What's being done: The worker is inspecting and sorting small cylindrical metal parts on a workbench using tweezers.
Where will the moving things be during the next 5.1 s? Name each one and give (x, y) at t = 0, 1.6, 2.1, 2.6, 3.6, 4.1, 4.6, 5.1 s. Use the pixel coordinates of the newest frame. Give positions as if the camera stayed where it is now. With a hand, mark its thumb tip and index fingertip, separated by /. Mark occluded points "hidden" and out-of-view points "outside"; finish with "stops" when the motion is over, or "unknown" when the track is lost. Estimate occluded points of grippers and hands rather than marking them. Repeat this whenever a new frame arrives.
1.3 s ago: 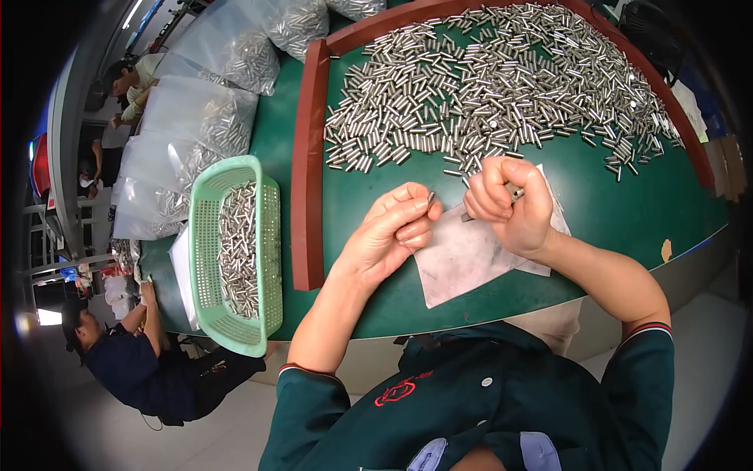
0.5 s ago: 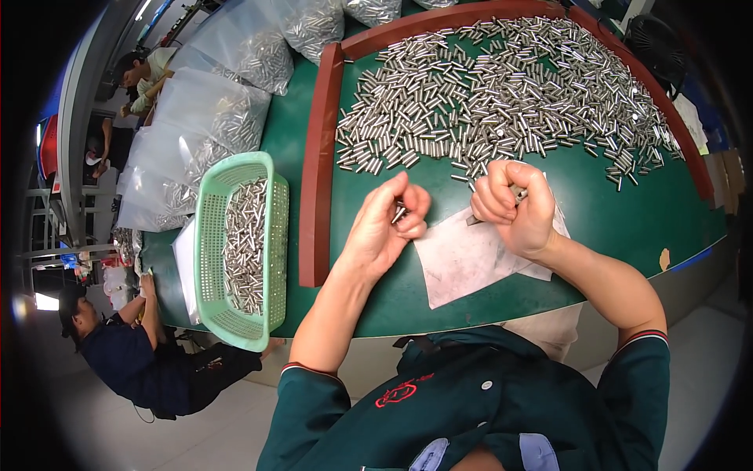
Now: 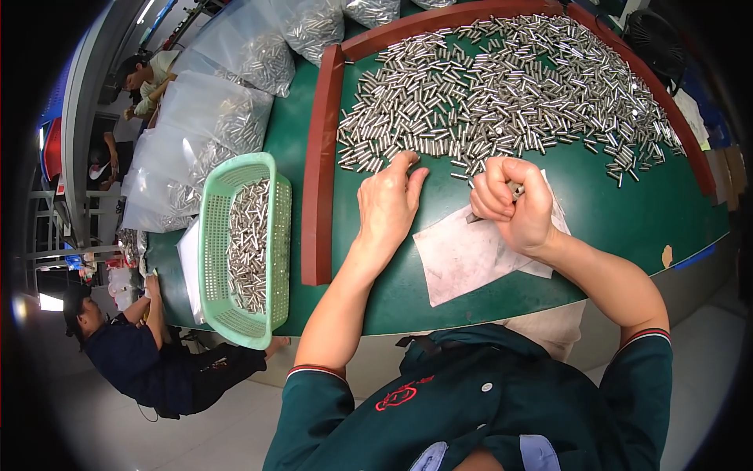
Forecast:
handful of small metal cylinders: hidden (461, 227) (461, 227) (461, 228) (435, 202) (382, 179) (416, 170) (432, 196)
left hand: (420, 172)/(411, 167) (450, 232)/(442, 231) unknown

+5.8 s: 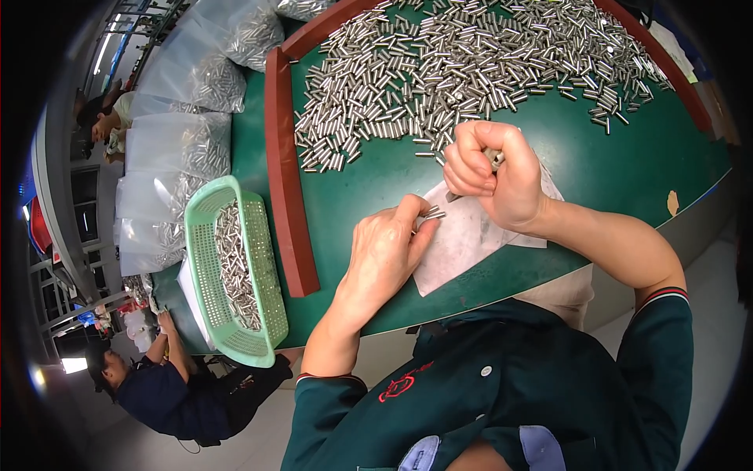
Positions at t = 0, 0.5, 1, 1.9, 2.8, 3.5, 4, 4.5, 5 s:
metal scraping blade with wrapped handle: (453, 197) hidden hidden (447, 206) (453, 204) (454, 211) stops
handful of small metal cylinders: (429, 215) (431, 215) (431, 215) (437, 209) (411, 195) (427, 222) stops
left hand: (428, 224)/(419, 213) (430, 223)/(419, 219) (430, 224)/(419, 220) (426, 218)/(422, 215) (411, 198)/(404, 190) (435, 224)/(428, 218) stops

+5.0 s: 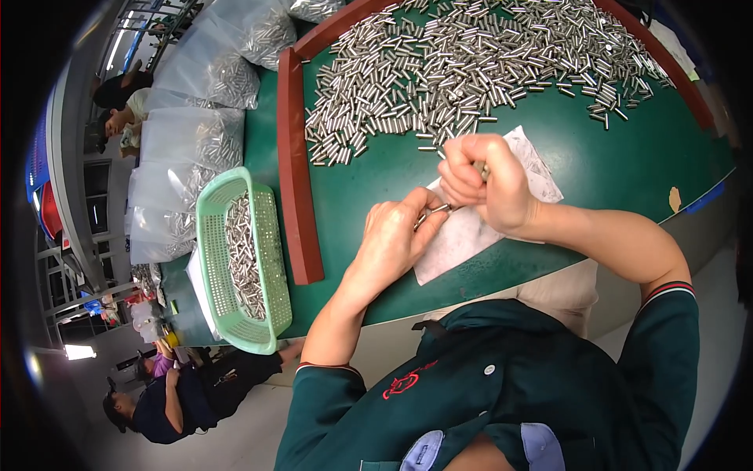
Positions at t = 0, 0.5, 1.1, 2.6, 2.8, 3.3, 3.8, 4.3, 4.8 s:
handful of small metal cylinders: (432, 212) (403, 176) (402, 174) (387, 206) (385, 202) (384, 182) (402, 177) (401, 186) (382, 192)
left hand: (437, 216)/(430, 208) (396, 175)/(417, 174) (392, 173)/(419, 169) (387, 177)/(404, 184) (386, 177)/(402, 183) (402, 183)/(408, 182) (398, 180)/(414, 181) (393, 182)/(406, 175) (371, 170)/(384, 173)
right hand: (459, 141)/(480, 181) (471, 132)/(491, 169) (469, 129)/(490, 163) unknown

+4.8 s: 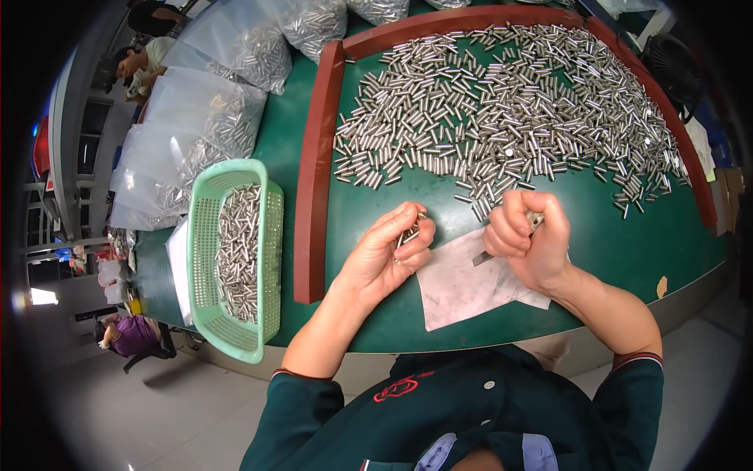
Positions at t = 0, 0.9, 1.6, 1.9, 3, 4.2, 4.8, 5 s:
metal scraping blade with wrapped handle: (481, 258) (485, 262) (495, 262) (494, 259) hidden hidden (659, 425) (650, 429)
left hand: (404, 207)/(417, 214) (408, 200)/(419, 228) (214, 312)/(196, 308) (341, 306)/(331, 301) (579, 137)/(569, 86) (476, 175)/(467, 132) (448, 190)/(436, 155) (453, 193)/(441, 163)
right hand: (520, 194)/(528, 231) (519, 198)/(528, 235) (522, 193)/(529, 230) (511, 192)/(518, 228) (613, 149)/(601, 153) (547, 163)/(557, 178) unknown

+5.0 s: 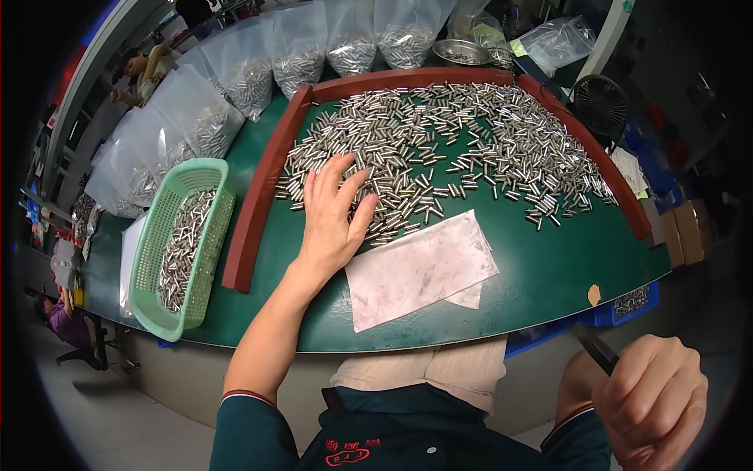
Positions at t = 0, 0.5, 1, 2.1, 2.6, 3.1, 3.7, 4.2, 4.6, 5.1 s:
metal scraping blade with wrapped handle: (599, 350) (636, 328) (589, 283) (496, 158) hidden hidden hidden hidden hidden hidden
left hand: (369, 200)/(362, 176) (375, 203)/(368, 183) (381, 209)/(375, 190) (396, 184)/(417, 176) (410, 175)/(402, 173) (412, 174)/(404, 173) (279, 255)/(271, 258) (213, 386)/(202, 377) (227, 338)/(222, 345) (395, 231)/(390, 227)

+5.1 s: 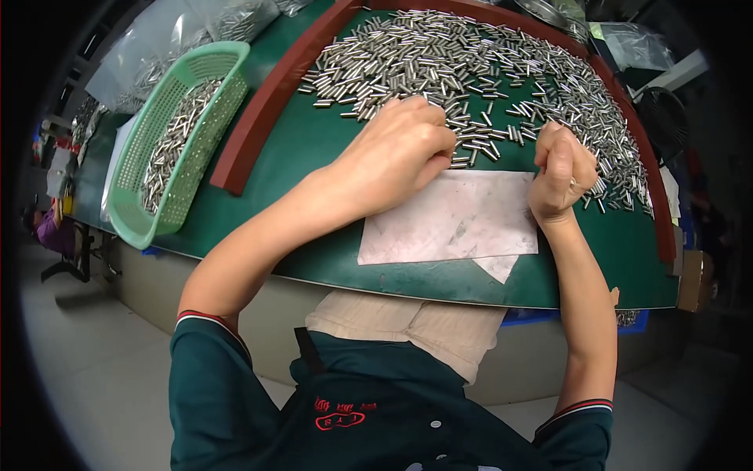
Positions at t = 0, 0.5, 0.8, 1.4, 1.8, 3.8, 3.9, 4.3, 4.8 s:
small metal cylinder: hidden hidden (463, 167) (459, 152) (451, 142) (442, 135) (440, 134) stops
left hand: (439, 160)/(435, 153) (447, 164)/(446, 158) (445, 165)/(449, 158) (446, 150)/(458, 149) (447, 146)/(457, 147) (436, 133)/(444, 131) (437, 131)/(446, 128) (436, 132)/(446, 130) (433, 132)/(446, 135)
right hand: (551, 138)/(543, 160) (579, 124)/(546, 173) (566, 120)/(539, 175) (558, 113)/(539, 164) (558, 113)/(540, 161) (555, 113)/(541, 158) unknown

